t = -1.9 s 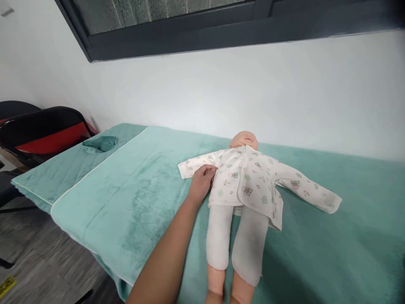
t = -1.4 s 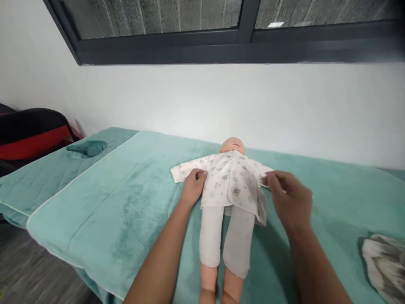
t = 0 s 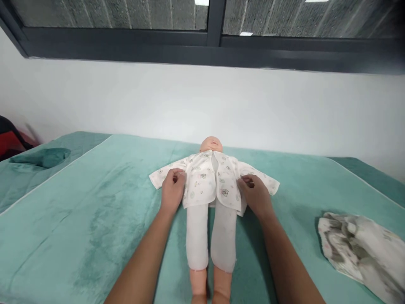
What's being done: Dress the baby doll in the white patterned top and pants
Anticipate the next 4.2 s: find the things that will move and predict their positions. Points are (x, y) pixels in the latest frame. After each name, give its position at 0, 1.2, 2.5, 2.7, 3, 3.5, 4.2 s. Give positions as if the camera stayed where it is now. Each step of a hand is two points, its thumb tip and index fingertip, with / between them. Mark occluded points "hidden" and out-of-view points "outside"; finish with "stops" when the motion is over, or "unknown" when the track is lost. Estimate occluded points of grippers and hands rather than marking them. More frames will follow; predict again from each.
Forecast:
white patterned baby pants: (364, 252) (364, 252) (364, 252) (364, 252) (364, 252) (372, 248) (323, 275)
left hand: (183, 174)/(184, 175) (194, 185)/(194, 188) (144, 183)/(151, 174) (151, 180)/(158, 170) (164, 179)/(161, 168) (163, 189)/(160, 179) outside/(213, 268)
right hand: (240, 180)/(242, 179) (236, 185)/(233, 194) (253, 184)/(251, 178) (253, 185)/(250, 181) (253, 202)/(249, 192) (339, 268)/(338, 251) (262, 270)/(257, 242)

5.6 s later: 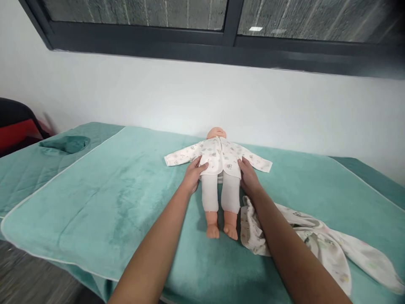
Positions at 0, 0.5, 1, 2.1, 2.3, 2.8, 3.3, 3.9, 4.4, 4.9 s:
baby doll: (220, 173) (230, 175) stops
white patterned baby top: (220, 157) (222, 160) (223, 162) (225, 157) (228, 156) (226, 163) stops
white patterned baby pants: (307, 239) (307, 239) (307, 239) (307, 239) (307, 239) (307, 239) (305, 228) (314, 239) outside hidden
left hand: (210, 164)/(208, 155) (201, 184)/(202, 166) (194, 184)/(197, 177) (162, 157)/(165, 149) (162, 158)/(166, 149) (175, 165)/(173, 157) (194, 189)/(198, 177) (202, 211)/(208, 208) (277, 265)/(255, 196) unknown

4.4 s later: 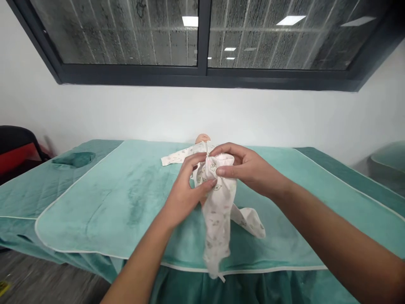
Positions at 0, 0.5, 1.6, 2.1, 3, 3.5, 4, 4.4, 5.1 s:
white patterned baby pants: (220, 203) (205, 197) (199, 217) (200, 213) (203, 222) (205, 232) (205, 221) (208, 211) (207, 196)
left hand: (216, 180)/(208, 158) (192, 157)/(186, 155) (203, 184)/(202, 179) (202, 179)/(207, 177) (203, 207)/(205, 196) (216, 202)/(213, 206) (221, 195)/(221, 192) (221, 184)/(221, 180) (219, 169)/(218, 166)
right hand: (217, 170)/(211, 158) (208, 159)/(215, 158) (207, 185)/(203, 190) (211, 167)/(203, 172) (211, 195)/(200, 195) (223, 206)/(222, 212) (225, 195)/(223, 194) (228, 190)/(224, 186) (226, 174)/(224, 174)

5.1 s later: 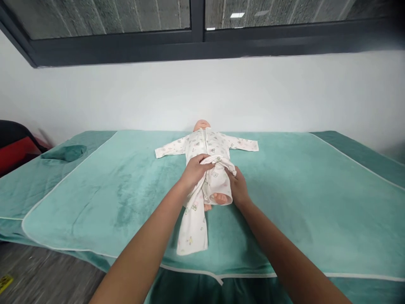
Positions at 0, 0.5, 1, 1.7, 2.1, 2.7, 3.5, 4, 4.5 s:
white patterned baby pants: (204, 194) (199, 191) (200, 190) (195, 194) (200, 193) (197, 196) (199, 193) (200, 190) (199, 189)
left hand: (217, 165)/(216, 160) (201, 165)/(206, 163) (201, 172)/(201, 171) (196, 164)/(192, 168) (203, 179)/(206, 169) (193, 168)/(198, 169) (196, 171)/(196, 167) (198, 174)/(201, 172) (196, 170)/(202, 170)
right hand: (226, 169)/(224, 168) (209, 169)/(212, 166) (207, 158)/(214, 166) (201, 171)/(202, 173) (205, 166)/(206, 168) (207, 188)/(200, 183) (204, 182)/(196, 171) (205, 175)/(198, 168) (207, 176)/(200, 170)

